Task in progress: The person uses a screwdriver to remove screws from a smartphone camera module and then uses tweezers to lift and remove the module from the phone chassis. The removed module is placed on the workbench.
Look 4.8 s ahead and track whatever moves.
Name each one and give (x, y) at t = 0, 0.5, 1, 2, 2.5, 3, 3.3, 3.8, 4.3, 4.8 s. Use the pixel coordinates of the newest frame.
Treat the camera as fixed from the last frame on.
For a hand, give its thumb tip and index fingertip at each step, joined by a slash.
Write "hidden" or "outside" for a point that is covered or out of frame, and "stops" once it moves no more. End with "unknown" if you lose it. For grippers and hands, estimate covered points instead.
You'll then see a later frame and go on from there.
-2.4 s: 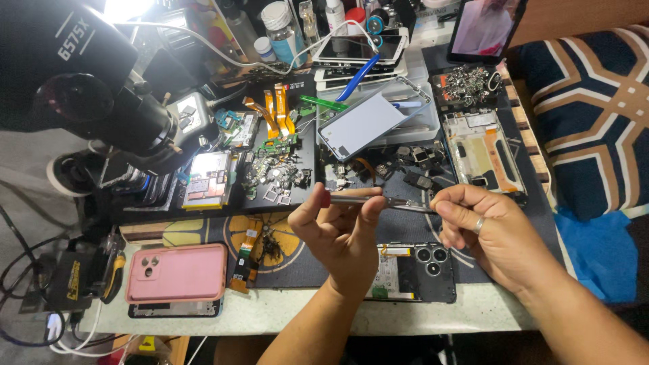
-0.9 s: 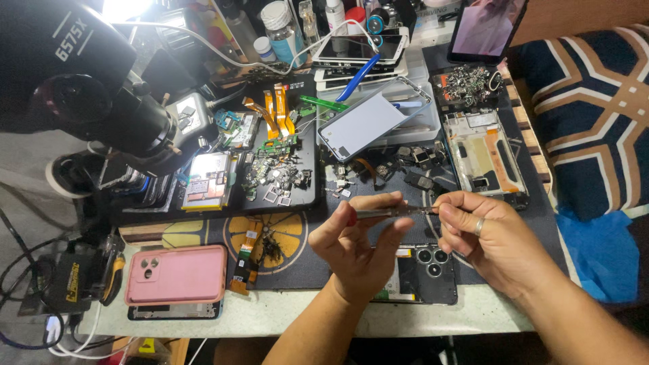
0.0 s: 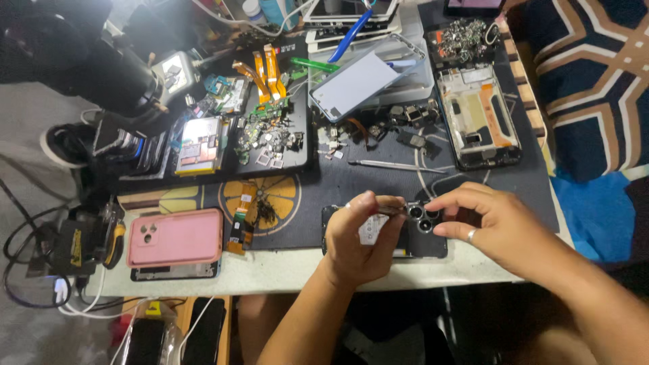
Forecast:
silver precision screwdriver with red cap: (387, 207) (403, 210) (409, 211) (407, 218) (409, 213) (402, 207) (398, 204) (392, 198) (368, 172) (363, 149)
left hand: (396, 215)/(370, 194) (407, 213)/(396, 195) (409, 213)/(405, 195) (421, 223)/(414, 200) (413, 211)/(409, 195) (417, 215)/(418, 199) (414, 216)/(420, 202) (404, 201)/(383, 183) (370, 172)/(332, 153) (358, 143)/(325, 120)
right hand: (438, 233)/(428, 212) (427, 237)/(423, 206) (424, 238)/(421, 207) (423, 240)/(422, 205) (425, 241)/(426, 196) (425, 241)/(432, 203) (423, 239)/(432, 204) (427, 247)/(437, 214) (424, 273)/(426, 200) (412, 259)/(426, 214)

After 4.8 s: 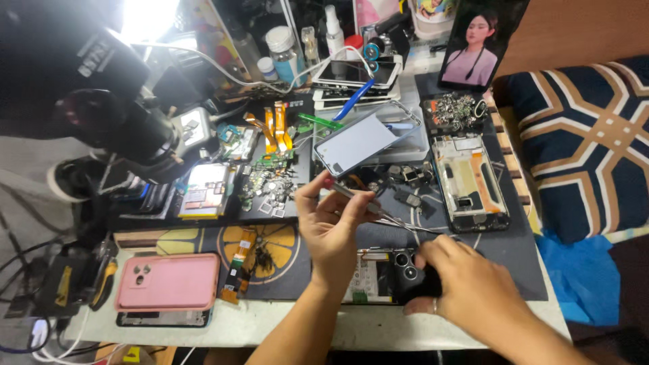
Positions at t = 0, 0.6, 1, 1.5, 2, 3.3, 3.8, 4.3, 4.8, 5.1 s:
silver precision screwdriver with red cap: (365, 203) (367, 204) (365, 204) (374, 215) (375, 218) (411, 246) hidden hidden hidden hidden
left hand: (361, 197)/(331, 174) (361, 198)/(334, 180) (365, 202)/(332, 181) (381, 220)/(342, 200) (383, 224)/(344, 203) (420, 255)/(411, 227) (426, 259)/(427, 233) (431, 257)/(439, 233) (436, 274)/(441, 248) (446, 269)/(453, 251)
right hand: (408, 311)/(421, 265) (424, 241)/(421, 232) (426, 238)/(426, 232) (427, 241)/(428, 232) (427, 242)/(428, 233) (429, 266)/(427, 248) (431, 271)/(429, 255) (429, 272)/(437, 263) (443, 272)/(437, 252) (434, 276)/(433, 253)

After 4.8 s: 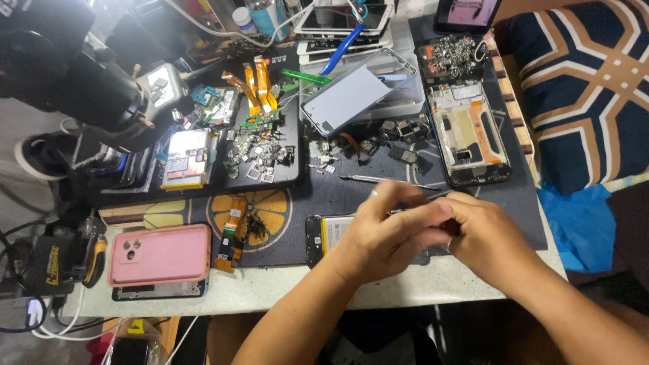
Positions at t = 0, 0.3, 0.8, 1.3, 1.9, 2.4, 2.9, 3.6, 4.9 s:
left hand: (431, 237)/(436, 209) (441, 231)/(449, 212) (445, 251)/(458, 243) (446, 243)/(452, 226) (438, 253)/(441, 222) (432, 242)/(446, 225) (373, 181)/(350, 142) (382, 186)/(356, 147) (359, 180)/(320, 148)
right hand: (438, 234)/(431, 215) (428, 239)/(427, 216) (437, 236)/(425, 218) (447, 232)/(438, 224) (440, 233)/(439, 223) (447, 233)/(434, 225) (431, 210)/(427, 201) (416, 214)/(419, 207) (420, 207)/(422, 204)

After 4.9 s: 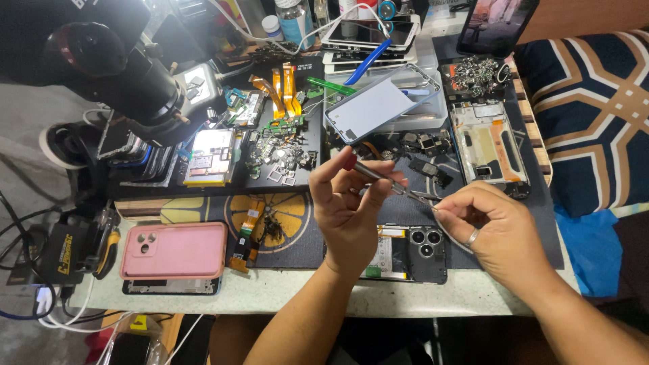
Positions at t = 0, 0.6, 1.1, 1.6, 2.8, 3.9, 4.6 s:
silver precision screwdriver with red cap: (387, 184) (391, 184) (391, 184) (391, 183) (391, 189) (452, 231) (457, 234)
left hand: (385, 185)/(351, 151) (389, 188)/(357, 158) (391, 189)/(358, 158) (395, 189)/(353, 155) (406, 200)/(362, 168) (449, 241)/(460, 219) (454, 243)/(467, 217)
right hand: (439, 216)/(441, 213) (439, 217)/(441, 214) (439, 216)/(440, 213) (443, 212)/(440, 211) (455, 211)/(446, 203) (463, 294)/(446, 261) (472, 295)/(450, 254)

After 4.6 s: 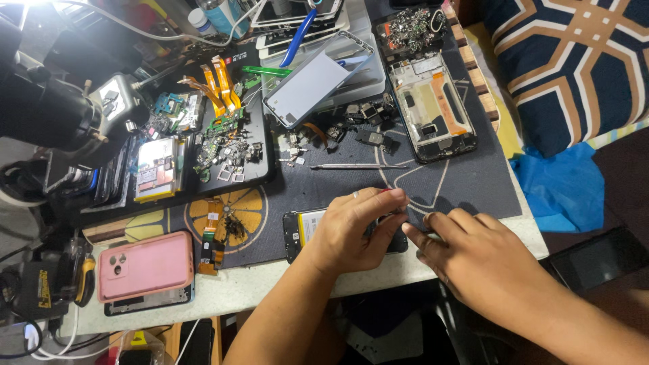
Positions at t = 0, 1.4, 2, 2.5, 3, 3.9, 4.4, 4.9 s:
left hand: (399, 215)/(398, 188) (402, 216)/(398, 189) (402, 213)/(407, 191) (409, 213)/(412, 188) (400, 208)/(395, 181) (399, 211)/(394, 186) (407, 228)/(401, 197) (406, 215)/(411, 197)
right hand: (431, 263)/(405, 225) (417, 257)/(407, 228) (419, 261)/(410, 231) (419, 261)/(409, 231) (421, 263)/(408, 231) (422, 265)/(408, 233) (418, 260)/(414, 237) (420, 261)/(403, 230)

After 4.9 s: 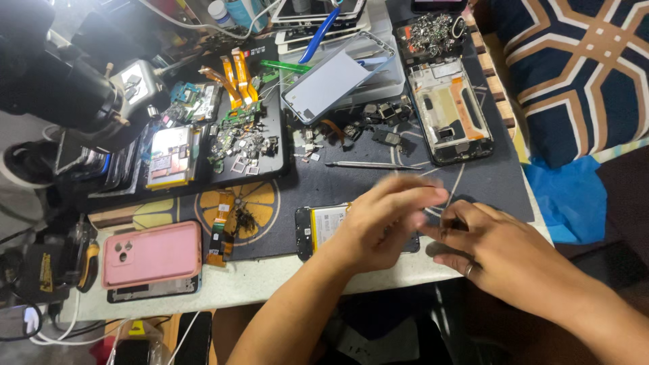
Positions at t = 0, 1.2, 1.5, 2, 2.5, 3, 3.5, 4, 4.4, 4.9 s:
silver precision screwdriver with red cap: hidden hidden hidden (396, 183) (347, 163) (340, 166) (340, 166) (347, 168) (342, 165) (332, 174)
left hand: (427, 212)/(437, 193) (430, 216)/(439, 191) (411, 219)/(442, 198) (406, 196)/(389, 164) (350, 165)/(305, 142) (354, 162)/(305, 148) (357, 164)/(308, 149) (361, 166)/(313, 150) (355, 163)/(310, 144) (333, 177)/(286, 174)
right hand: (434, 259)/(417, 228) (440, 260)/(424, 236) (440, 267)/(421, 234) (421, 253)/(408, 231) (406, 187)/(401, 168) (391, 191)/(390, 174) (394, 188)/(391, 172) (394, 189)/(394, 179) (395, 185)/(396, 177) (418, 165)/(409, 165)

